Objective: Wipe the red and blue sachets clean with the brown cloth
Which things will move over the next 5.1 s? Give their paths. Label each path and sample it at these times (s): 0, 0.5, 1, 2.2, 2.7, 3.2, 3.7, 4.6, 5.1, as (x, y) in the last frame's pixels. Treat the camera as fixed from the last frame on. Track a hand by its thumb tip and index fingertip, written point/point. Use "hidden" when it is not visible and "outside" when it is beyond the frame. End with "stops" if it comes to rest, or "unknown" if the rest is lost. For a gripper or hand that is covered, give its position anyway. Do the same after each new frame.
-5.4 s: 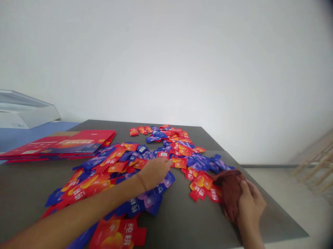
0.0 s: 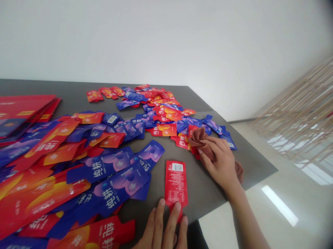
brown cloth: (207, 147) (207, 146) (207, 147) (205, 172) (196, 189) (191, 165) (196, 191) (205, 162) (206, 161)
red sachet: hidden hidden (176, 187) (177, 185) (173, 179) (177, 188) (173, 179) (178, 182) (179, 181)
right hand: (201, 151)/(199, 143) (201, 151)/(200, 143) (201, 151)/(200, 143) (212, 176)/(205, 165) (186, 213)/(168, 203) (186, 168)/(173, 163) (182, 217)/(169, 207) (201, 152)/(192, 152) (202, 148)/(201, 154)

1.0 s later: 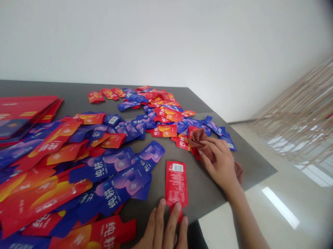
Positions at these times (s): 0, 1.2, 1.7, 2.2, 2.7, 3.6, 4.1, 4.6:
brown cloth: (207, 147) (205, 172) (196, 190) (191, 166) (197, 191) (205, 162) stops
red sachet: (176, 187) (177, 185) (173, 180) (177, 188) (173, 179) (178, 182) (179, 181) (179, 177)
left hand: (175, 245)/(183, 219) (169, 244)/(179, 222) (172, 240)/(179, 223) (170, 246)/(180, 224) (171, 243)/(178, 226) (181, 235)/(183, 209) (180, 230)/(186, 205) (179, 206)/(184, 194)
right hand: (201, 152)/(200, 144) (212, 177)/(206, 165) (186, 213)/(169, 203) (187, 168)/(173, 163) (182, 217)/(169, 207) (201, 153)/(192, 153) (202, 149)/(201, 154) (202, 149)/(200, 152)

